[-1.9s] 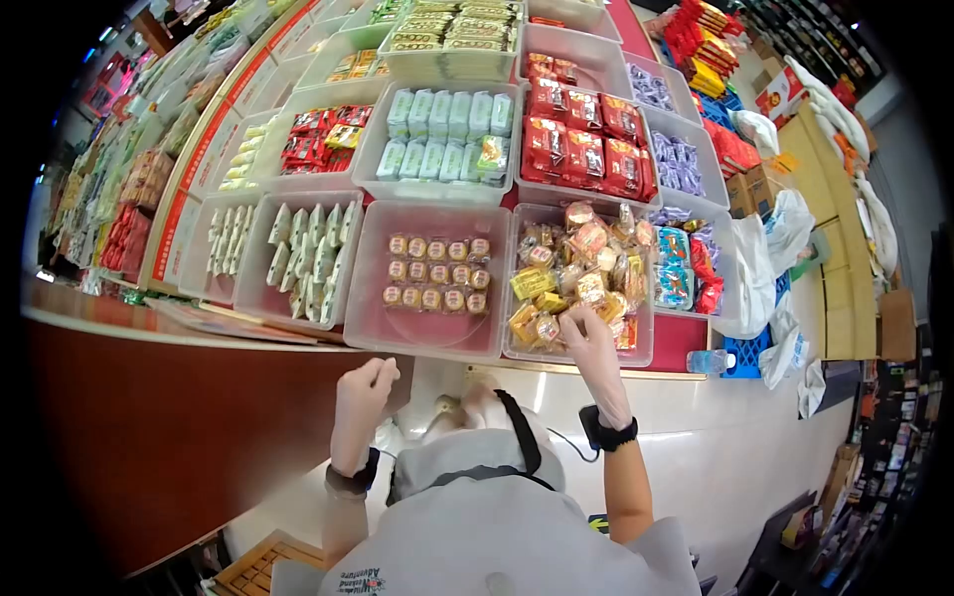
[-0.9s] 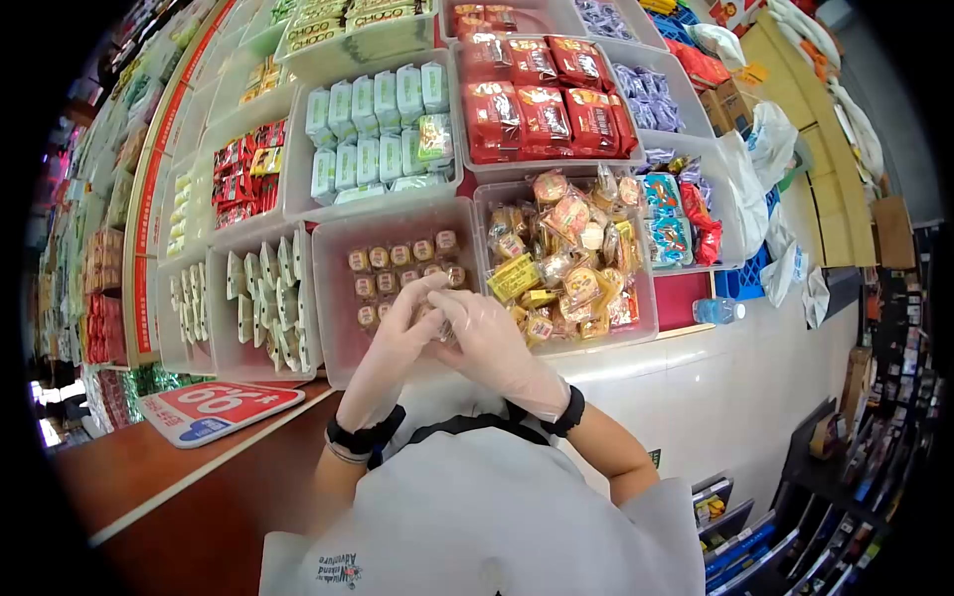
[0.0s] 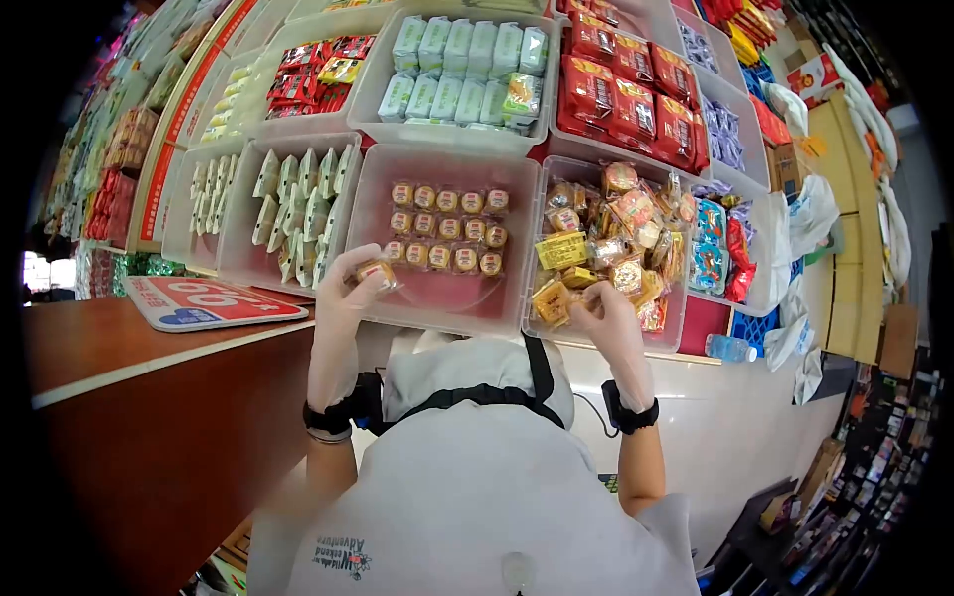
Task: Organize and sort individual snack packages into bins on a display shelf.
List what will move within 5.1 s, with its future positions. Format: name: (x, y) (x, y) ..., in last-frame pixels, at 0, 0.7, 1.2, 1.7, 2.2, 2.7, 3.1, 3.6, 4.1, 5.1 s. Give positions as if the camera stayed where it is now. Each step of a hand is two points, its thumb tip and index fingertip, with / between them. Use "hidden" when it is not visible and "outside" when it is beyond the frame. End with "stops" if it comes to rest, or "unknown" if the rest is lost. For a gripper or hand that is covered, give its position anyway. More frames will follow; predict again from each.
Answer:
small round wrapped cake: (376, 276) (322, 306) (331, 332) (340, 310) (373, 281) (416, 286) (410, 280) (409, 278) hidden hidden
small round wrapped cake: (587, 302) (402, 249) (386, 285) stops
left hand: (380, 270)/(378, 248) (328, 304)/(313, 282) (331, 330)/(321, 317) (330, 310)/(323, 289) (357, 270)/(354, 254) (397, 295)/(395, 289) (397, 294)/(392, 286) (398, 295)/(398, 277) (407, 284)/(403, 272) (445, 262)/(445, 245)
right hand: (578, 307)/(585, 288) (396, 252)/(402, 229) (389, 282)/(397, 286) (383, 269)/(397, 263) (359, 264)/(357, 261) (415, 278)/(419, 272) (412, 273)/(417, 266) (415, 260)/(416, 257) (463, 234)/(475, 233) (586, 197)/(583, 196)

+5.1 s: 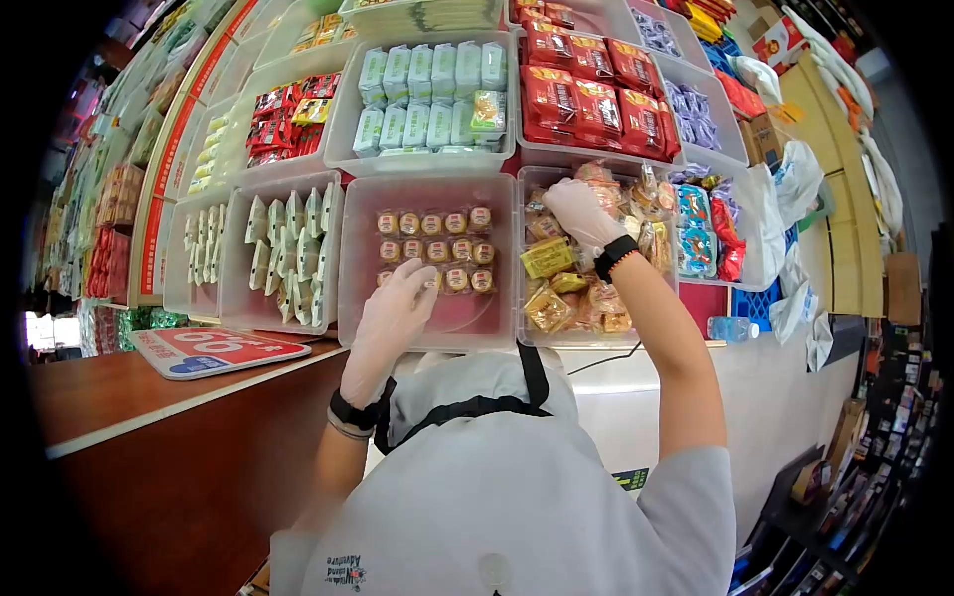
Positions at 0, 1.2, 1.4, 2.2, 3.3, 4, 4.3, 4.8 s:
small round wrapped cake: (549, 200) (418, 281) (420, 285) (426, 283) (328, 319) (329, 325) (339, 323) (379, 309)
small round wrapped cake: hidden hidden (537, 224) (558, 209) (427, 303) stops
left hand: (432, 286)/(430, 270) (410, 260)/(418, 246) (409, 266)/(410, 246) (420, 272)/(415, 244) (323, 316)/(317, 295) (324, 322)/(319, 305) (335, 320)/(329, 299) (376, 308)/(371, 284)
right hand: (563, 202)/(560, 202) (544, 220)/(532, 213) (547, 220)/(533, 218) (560, 207)/(562, 181) (427, 298)/(436, 293) (426, 300)/(442, 294) (417, 283)/(434, 279) (657, 234)/(652, 219)

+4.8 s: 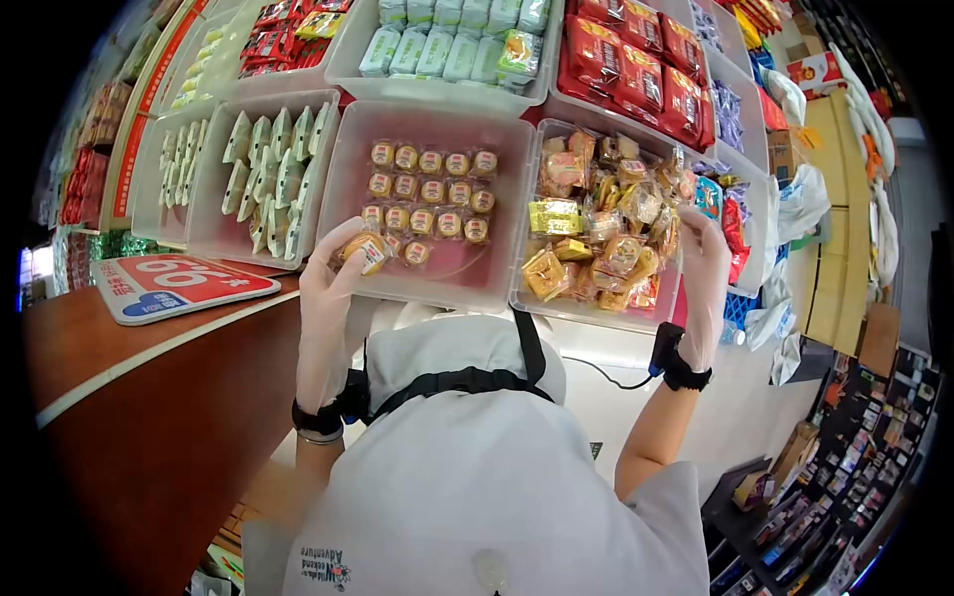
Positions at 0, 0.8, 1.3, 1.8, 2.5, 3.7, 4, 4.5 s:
small round wrapped cake: (365, 252) (398, 246) (518, 254) (484, 249) (453, 239) (378, 252) (350, 254) (316, 266)
small round wrapped cake: hidden (671, 199) (561, 246) (507, 230) (477, 222) (384, 236) (366, 233) (324, 246)
small round wrapped cake: hidden hidden hidden (685, 164) (601, 178) (421, 235) (425, 223) (437, 240)
left hand: (362, 250)/(360, 221) (395, 239)/(400, 208) (543, 256)/(544, 225) (507, 242)/(509, 213) (472, 221)/(480, 184) (389, 235)/(390, 205) (353, 233)/(353, 207) (315, 246)/(315, 221)
right hand: (684, 224)/(682, 207) (677, 201)/(702, 177) (558, 254)/(551, 213) (672, 159)/(697, 150) (593, 187)/(608, 141) (428, 228)/(422, 193) (438, 223)/(422, 184) (444, 233)/(453, 232)

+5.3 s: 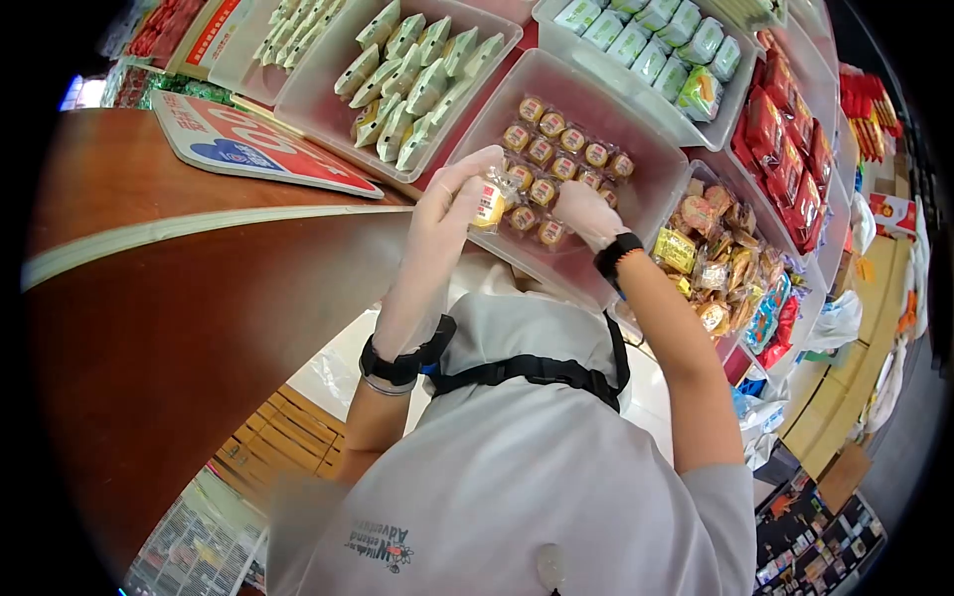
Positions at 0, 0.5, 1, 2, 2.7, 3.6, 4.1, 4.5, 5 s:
small round wrapped cake: (487, 204) (546, 221) (557, 248) (573, 241) stops
small round wrapped cake: (499, 183) (554, 194) (570, 209) (514, 187) (526, 196) (592, 257) (577, 264) (592, 268) (597, 272)
left hand: (483, 179)/(492, 153) (551, 202)/(546, 148) (559, 201)/(567, 168) (501, 181)/(510, 149) (520, 190)/(521, 155) (594, 244)/(603, 238) (577, 251)/(587, 242) (601, 260)/(604, 244) (677, 248)/(676, 239)
right hand: (558, 197)/(565, 199) (576, 214)/(587, 203) (575, 233)/(585, 213) (576, 235)/(578, 216) (578, 175)/(580, 174) (691, 272)/(690, 257) (723, 332)/(719, 320) (735, 335)/(735, 327) (752, 335)/(758, 329)

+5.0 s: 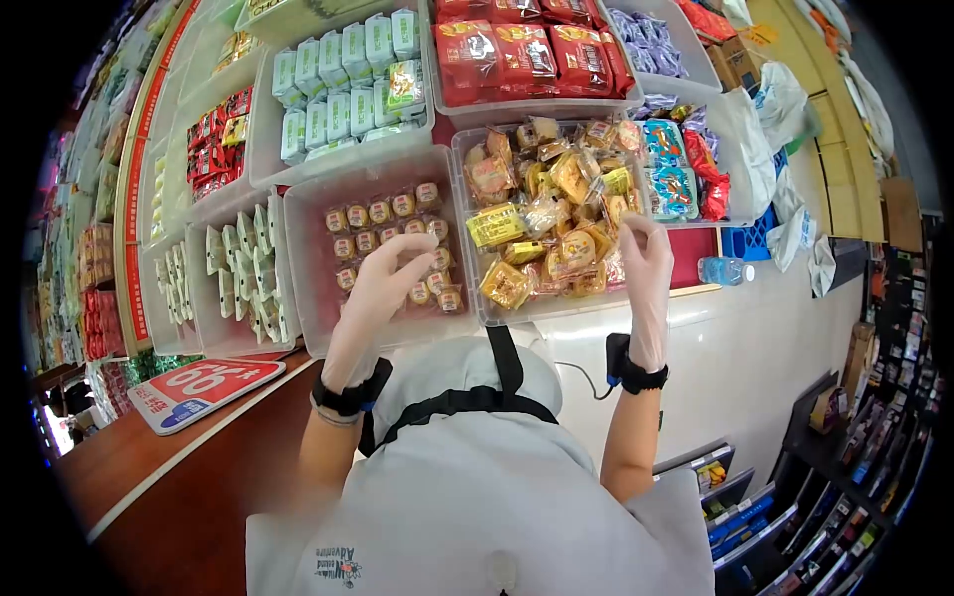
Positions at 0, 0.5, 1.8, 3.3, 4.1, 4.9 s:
small round wrapped cake: hidden (627, 127) (409, 269) (376, 257) (414, 259) (382, 263)
small round wrapped cake: hidden hidden (588, 145) (397, 266) (425, 266) (393, 273)
small round wrapped cake: hidden hidden hidden (551, 137) (451, 272) (411, 287)
left hand: (428, 256)/(434, 244) (394, 274)/(404, 261) (416, 257)/(424, 247) (396, 260)/(393, 237) (410, 252)/(413, 216) (403, 275)/(398, 242)
right hand: (625, 227)/(630, 214) (620, 113)/(622, 106) (583, 162)/(587, 143) (550, 148)/(559, 140) (470, 293)/(443, 249) (543, 131)/(550, 119)

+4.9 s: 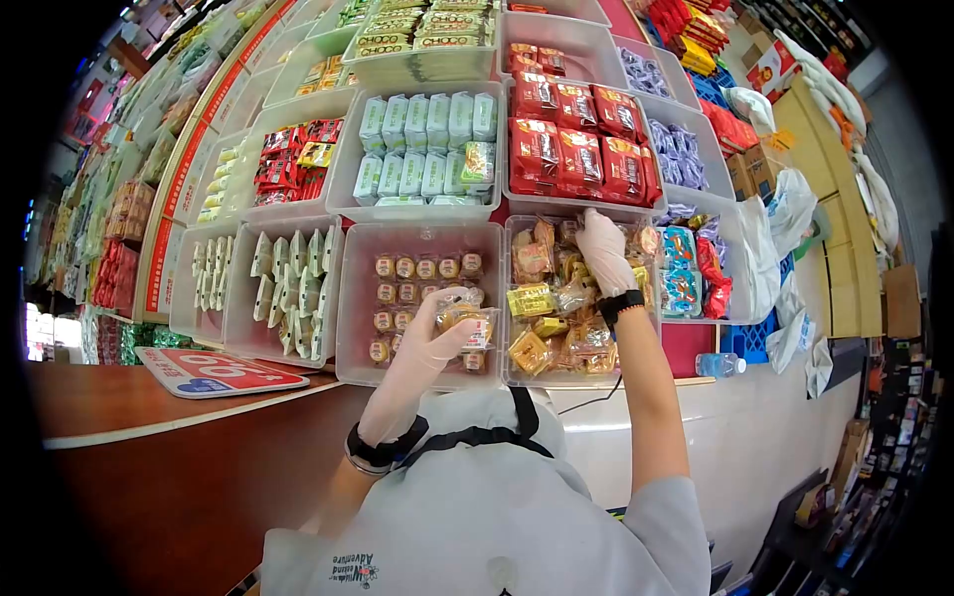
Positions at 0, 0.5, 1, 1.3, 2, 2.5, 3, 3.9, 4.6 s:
small round wrapped cake: (453, 304) (457, 307) (443, 342) (422, 346) (319, 340) (302, 366) (301, 351) stops
small round wrapped cake: (461, 314) (467, 316) (457, 348) (437, 350) (332, 333) (311, 358) (310, 343) stops
small round wrapped cake: (473, 328) (477, 328) (461, 372) (443, 373) (344, 349) (320, 370) (318, 355) stops
small round wrapped cake: (584, 223) (552, 277) (492, 316) (479, 324) (435, 253) (384, 264) (390, 262) (379, 257) (376, 251)
left hand: (472, 316)/(466, 292) (478, 312)/(467, 283) (465, 371)/(468, 316) (445, 368)/(443, 312) (333, 340)/(327, 307) (304, 367)/(295, 345) (303, 348)/(296, 329) (312, 346)/(306, 331) (311, 347)/(306, 333)
right hand: (582, 227)/(589, 218) (564, 279)/(564, 236) (495, 311)/(490, 262) (477, 328)/(463, 282) (435, 259)/(441, 220) (380, 270)/(388, 270) (389, 258)/(398, 257) (376, 258)/(376, 242) (379, 252)/(376, 244)

